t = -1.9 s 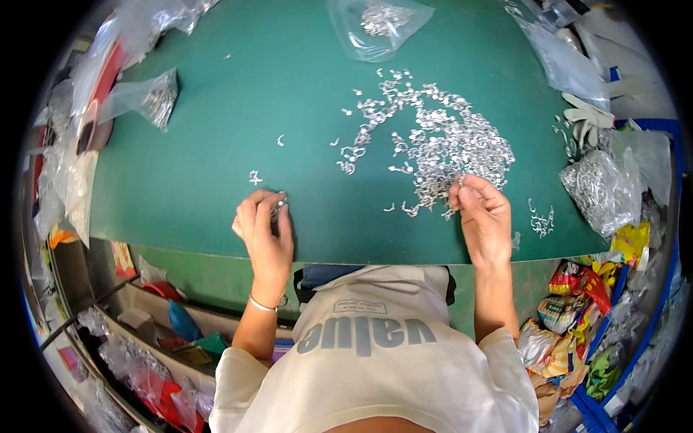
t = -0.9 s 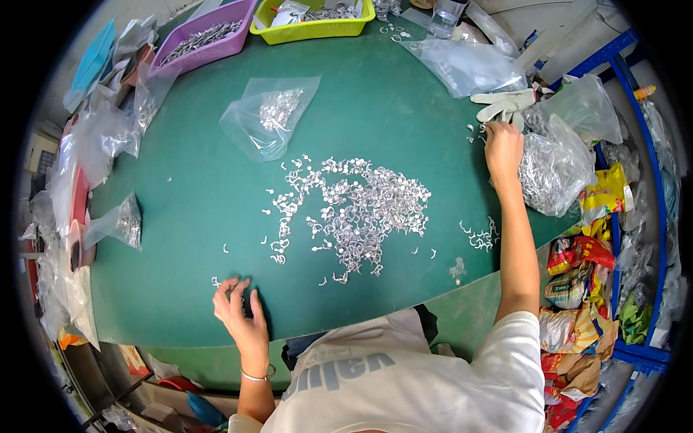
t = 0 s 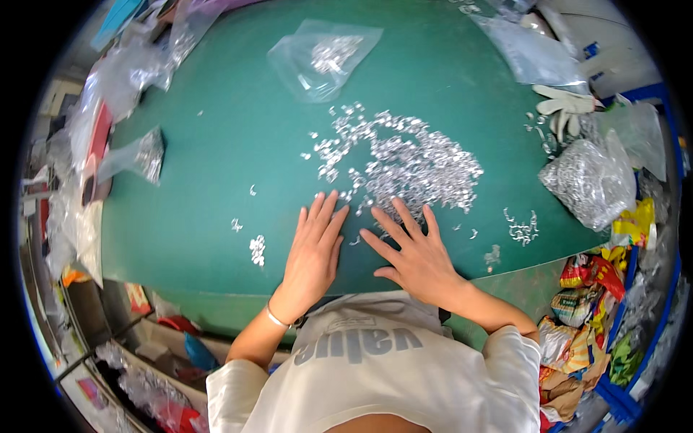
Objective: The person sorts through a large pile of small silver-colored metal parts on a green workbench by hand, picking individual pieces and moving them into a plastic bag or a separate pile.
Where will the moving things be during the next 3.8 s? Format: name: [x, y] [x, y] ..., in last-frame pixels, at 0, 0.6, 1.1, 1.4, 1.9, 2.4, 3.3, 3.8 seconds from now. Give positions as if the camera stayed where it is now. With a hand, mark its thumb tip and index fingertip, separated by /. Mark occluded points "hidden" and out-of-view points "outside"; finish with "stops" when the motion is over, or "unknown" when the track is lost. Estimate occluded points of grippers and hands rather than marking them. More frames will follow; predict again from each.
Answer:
small cluster of silver metal hooks: hidden [390, 238] [326, 208] [314, 199] stops
left hand: [334, 240]/[347, 210] [348, 253]/[363, 229] [350, 246]/[356, 222] [343, 248]/[357, 221] [345, 256]/[357, 233] [334, 249]/[330, 233] [295, 250]/[289, 235] [317, 243]/[317, 221]
right hand: [379, 272]/[367, 229] [397, 225]/[405, 182] [383, 267]/[380, 222] [384, 281]/[375, 241] [391, 245]/[386, 216] [392, 247]/[386, 223] [402, 275]/[388, 247] [489, 251]/[507, 225]

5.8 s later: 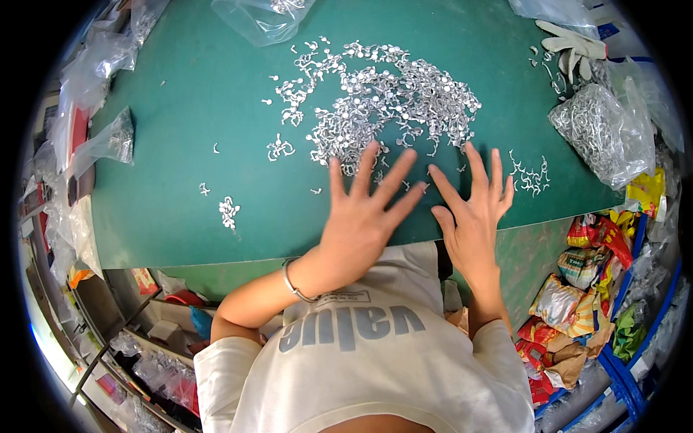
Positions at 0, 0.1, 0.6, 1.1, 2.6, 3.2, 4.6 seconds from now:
left hand: [388, 211]/[419, 185] [394, 216]/[422, 188] [390, 214]/[411, 180] [370, 201]/[382, 163] [340, 233]/[348, 201] [334, 234]/[340, 206] [316, 214]/[320, 199]
right hand: [429, 208]/[431, 171] [440, 211]/[444, 177] [429, 195]/[431, 156] [487, 208]/[494, 178] [388, 249]/[380, 205] [369, 237]/[365, 197] [402, 204]/[390, 173]

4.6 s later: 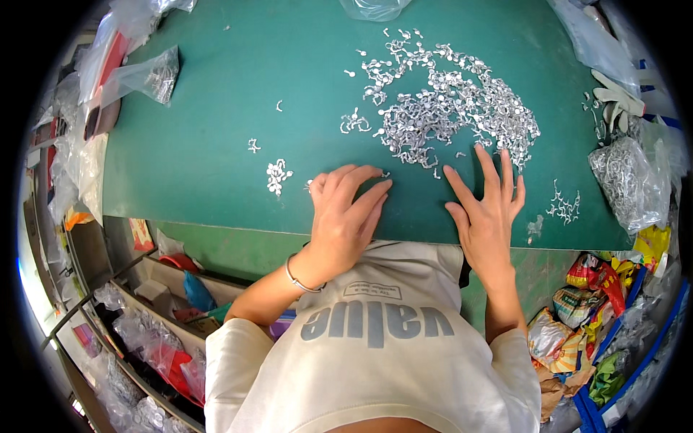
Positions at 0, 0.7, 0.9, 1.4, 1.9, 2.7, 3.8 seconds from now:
left hand: [370, 198]/[381, 183] [375, 187]/[387, 155] [364, 185]/[379, 160] [366, 178]/[373, 163] [369, 193]/[373, 182] [333, 190]/[336, 172] [350, 225]/[365, 200]
right hand: [451, 206]/[449, 175] [434, 194]/[431, 159] [450, 195]/[451, 163] [417, 185]/[415, 155] [427, 210]/[421, 181] [373, 243]/[362, 192] [408, 208]/[397, 173]

